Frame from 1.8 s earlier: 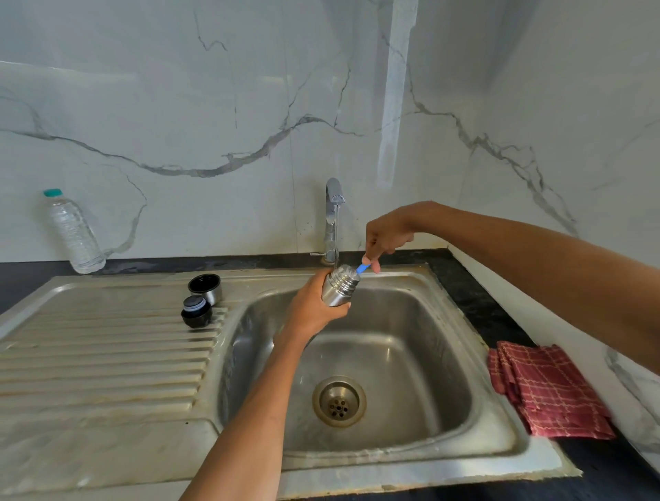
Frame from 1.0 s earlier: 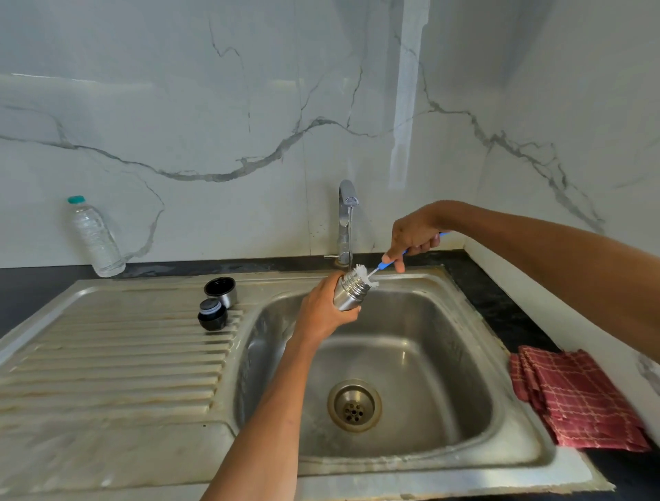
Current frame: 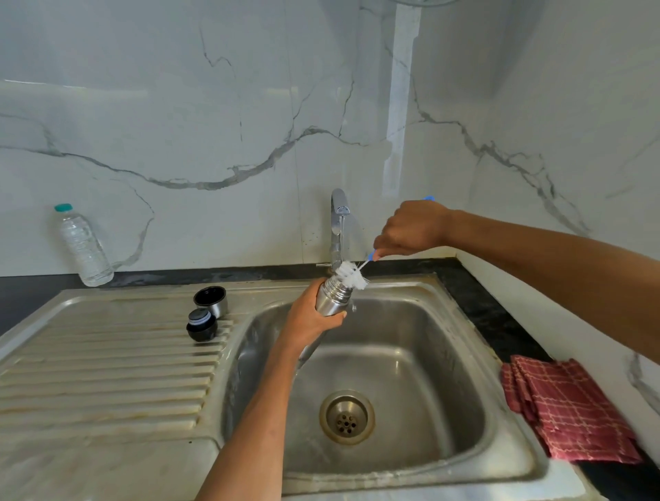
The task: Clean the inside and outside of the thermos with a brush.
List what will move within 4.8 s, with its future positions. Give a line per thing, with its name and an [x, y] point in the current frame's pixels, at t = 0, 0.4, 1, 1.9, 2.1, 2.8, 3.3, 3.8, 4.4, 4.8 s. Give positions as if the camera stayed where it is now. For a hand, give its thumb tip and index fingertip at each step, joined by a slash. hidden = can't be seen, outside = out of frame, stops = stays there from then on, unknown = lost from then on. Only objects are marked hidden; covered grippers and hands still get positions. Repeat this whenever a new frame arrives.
stainless steel thermos: [327, 304] [324, 307] [326, 307] [322, 307] [323, 306] [325, 307] [331, 310] [322, 318] [323, 307] [329, 302]
blue and white bottle brush: [357, 271] [357, 265] [363, 261] [373, 253] [376, 257] [377, 262] [369, 262] [353, 264] [346, 271] [353, 278]
right hand: [376, 251]/[390, 250] [381, 247]/[380, 239] [385, 242]/[388, 233] [396, 233]/[400, 229] [397, 244]/[406, 242] [402, 245]/[405, 234] [388, 243]/[396, 241] [377, 238]/[372, 230] [364, 253]/[367, 243] [360, 273]/[374, 273]

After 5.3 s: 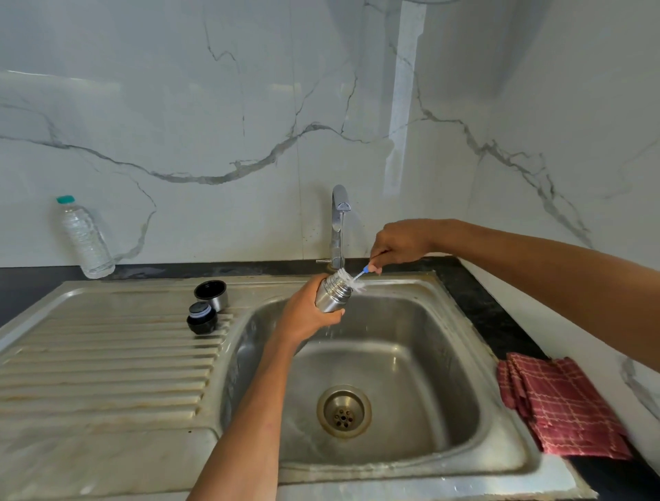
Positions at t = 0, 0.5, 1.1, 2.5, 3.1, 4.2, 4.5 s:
stainless steel thermos: [328, 299] [334, 310] [334, 320] [328, 314] [325, 319] stops
blue and white bottle brush: [357, 278] [364, 289] [367, 293] [370, 283] [377, 282] [388, 283] [394, 285]
left hand: [347, 315]/[333, 281] [352, 328]/[344, 292] [350, 337]/[345, 300] [346, 331]/[338, 294] [342, 338]/[337, 302] stops
right hand: [367, 266]/[378, 273] [385, 276]/[386, 273] [397, 278]/[389, 272] [396, 270]/[403, 263] [405, 268]/[412, 260] [414, 270]/[423, 281] [421, 272]/[434, 287]

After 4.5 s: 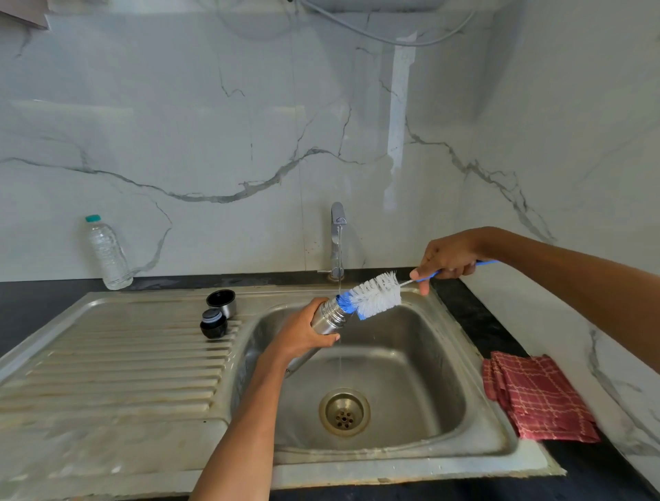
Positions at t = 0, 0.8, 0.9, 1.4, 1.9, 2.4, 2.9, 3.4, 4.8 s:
stainless steel thermos: [322, 323] [322, 326] [321, 326] [310, 354] [318, 324] [330, 319] [284, 278] [229, 309] [204, 342]
blue and white bottle brush: [386, 290] [387, 287] [388, 285] [374, 278] [386, 282] [402, 276] [376, 249] [325, 285] [301, 299]
left hand: [339, 342]/[334, 307] [340, 343]/[335, 307] [339, 342]/[334, 305] [337, 343]/[331, 315] [336, 341]/[331, 308] [347, 333]/[340, 301] [300, 299]/[299, 260] [241, 334]/[243, 292] [214, 365]/[223, 313]
right hand: [409, 278]/[421, 291] [413, 271]/[429, 281] [415, 270]/[432, 282] [409, 249]/[398, 248] [410, 267]/[423, 279] [435, 259]/[434, 251] [411, 236]/[416, 242] [362, 274]/[362, 271] [346, 284]/[345, 273]

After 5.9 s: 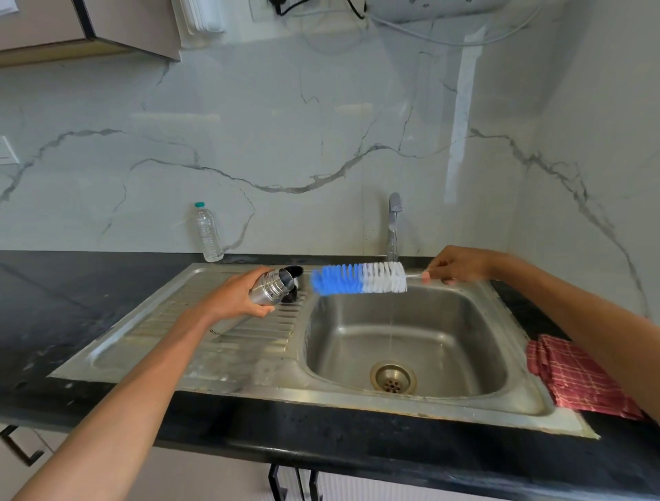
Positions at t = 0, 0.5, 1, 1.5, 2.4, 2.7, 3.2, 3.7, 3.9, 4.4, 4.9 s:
stainless steel thermos: [261, 293] [267, 291] [349, 299] [353, 319] [378, 306] [379, 303] [388, 304] [395, 292] [390, 288] stops
blue and white bottle brush: [390, 277] [410, 267] [465, 296] [466, 308] [441, 281] [441, 275] [425, 267] [418, 273] [422, 291] [412, 288] [408, 281]
left hand: [271, 313]/[277, 275] [297, 293]/[297, 263] [384, 291]/[374, 269] [385, 310]/[371, 290] [408, 273]/[389, 274] [404, 273]/[389, 273] [405, 273]/[390, 272] [399, 267]/[389, 265] [396, 269]/[387, 263] [387, 269]/[372, 261] [387, 263]/[366, 262]
right hand: [423, 275]/[430, 286] [452, 274]/[445, 275] [508, 315]/[508, 326] [504, 327]/[507, 339] [476, 305]/[464, 299] [475, 296]/[465, 292] [455, 290]/[449, 295] [434, 305]/[432, 319] [438, 311]/[437, 325] [424, 314]/[428, 328] [419, 312]/[413, 308]

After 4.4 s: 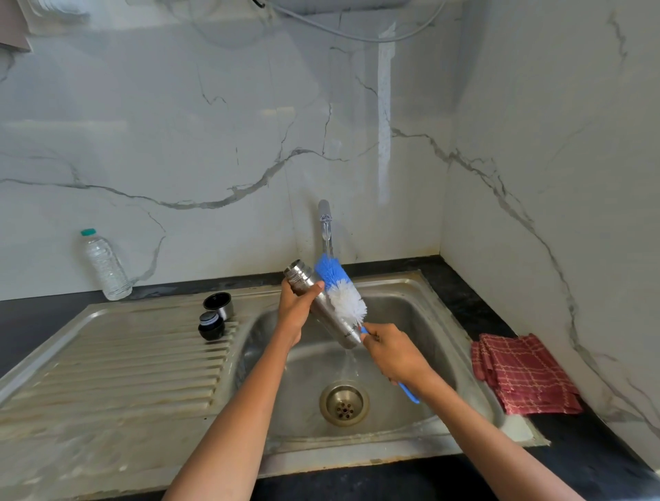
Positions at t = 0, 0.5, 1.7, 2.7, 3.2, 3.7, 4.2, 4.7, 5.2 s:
stainless steel thermos: [325, 306] [324, 306] [310, 298] [302, 303] [307, 296] [322, 307] [313, 306] [318, 306] [307, 308]
blue and white bottle brush: [351, 308] [346, 299] [342, 317] [355, 330] [368, 325] [378, 331] [353, 331] [350, 323] [351, 339]
left hand: [324, 286]/[307, 278] [323, 279]/[301, 279] [307, 281]/[287, 279] [293, 287]/[276, 290] [301, 277]/[278, 287] [318, 283]/[295, 286] [316, 298]/[297, 288] [322, 287]/[309, 280] [307, 279]/[282, 277]
right hand: [366, 334]/[371, 351] [360, 333]/[354, 327] [364, 354]/[356, 357] [371, 360]/[369, 373] [386, 362]/[378, 344] [394, 360]/[388, 371] [367, 366]/[366, 379] [363, 357]/[362, 371] [366, 369]/[365, 386]

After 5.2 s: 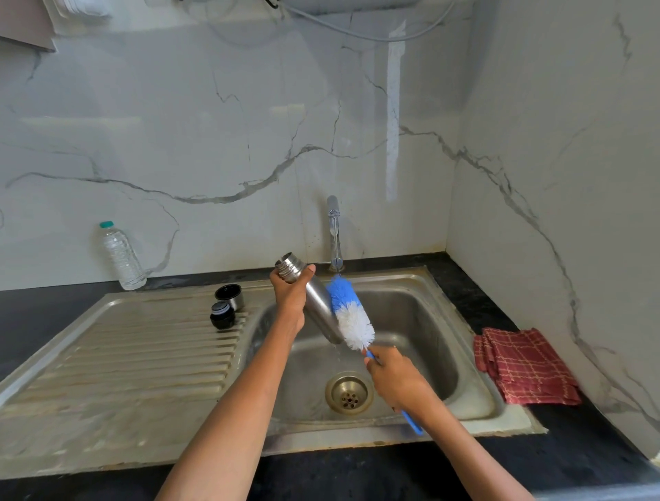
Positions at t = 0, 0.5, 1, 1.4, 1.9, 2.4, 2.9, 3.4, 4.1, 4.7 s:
stainless steel thermos: [315, 300] [320, 294] [332, 302] [325, 295] [332, 294] [324, 291] [326, 288] [328, 290] [322, 282] [321, 287]
blue and white bottle brush: [357, 330] [367, 333] [369, 324] [374, 335] [380, 334] [381, 329] [377, 325] [383, 333] [352, 307] [354, 309]
left hand: [315, 271]/[291, 270] [321, 284]/[311, 272] [335, 276]/[325, 273] [328, 269]/[314, 268] [332, 279]/[321, 270] [317, 266]/[296, 274] [325, 272]/[311, 270] [326, 266]/[312, 269] [333, 276]/[319, 268] [321, 267]/[303, 275]
right hand: [371, 358]/[370, 374] [377, 361]/[377, 375] [381, 353]/[374, 362] [385, 360]/[383, 375] [388, 358]/[386, 371] [389, 358]/[388, 372] [388, 357]/[382, 364] [393, 361]/[391, 374] [365, 341]/[355, 337] [371, 341]/[365, 351]

